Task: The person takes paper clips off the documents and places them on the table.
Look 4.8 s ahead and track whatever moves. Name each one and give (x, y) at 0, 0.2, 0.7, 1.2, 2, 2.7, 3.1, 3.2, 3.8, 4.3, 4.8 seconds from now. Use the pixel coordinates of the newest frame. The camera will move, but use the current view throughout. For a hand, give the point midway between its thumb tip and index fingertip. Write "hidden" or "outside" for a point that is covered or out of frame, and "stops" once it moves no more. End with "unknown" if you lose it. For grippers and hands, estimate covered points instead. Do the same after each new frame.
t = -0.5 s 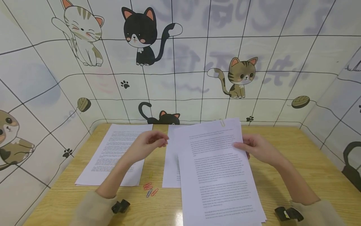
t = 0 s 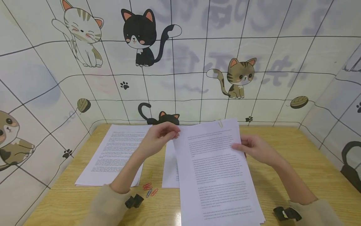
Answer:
yellow paper clip: (221, 124) (220, 124) (218, 125) (217, 126) (216, 129) (209, 126) (206, 126) (203, 126) (187, 132) (174, 138) (166, 148)
left hand: (180, 133) (185, 129) (200, 123) (213, 122) (218, 125) (213, 122) (208, 121) (206, 122) (191, 129) (178, 135) (169, 146)

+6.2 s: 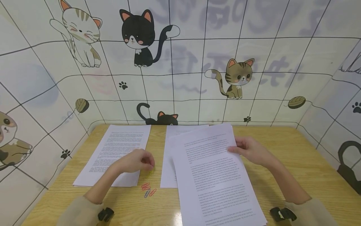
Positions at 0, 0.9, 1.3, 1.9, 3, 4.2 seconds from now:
stack of printed white sheets: (213, 175) (214, 173) (212, 169) (213, 164) (231, 142) hidden
left hand: (155, 168) (168, 157) (175, 156) (181, 157) (202, 135) unknown
right hand: (227, 149) (229, 148) (230, 145) (235, 140) (257, 135) unknown

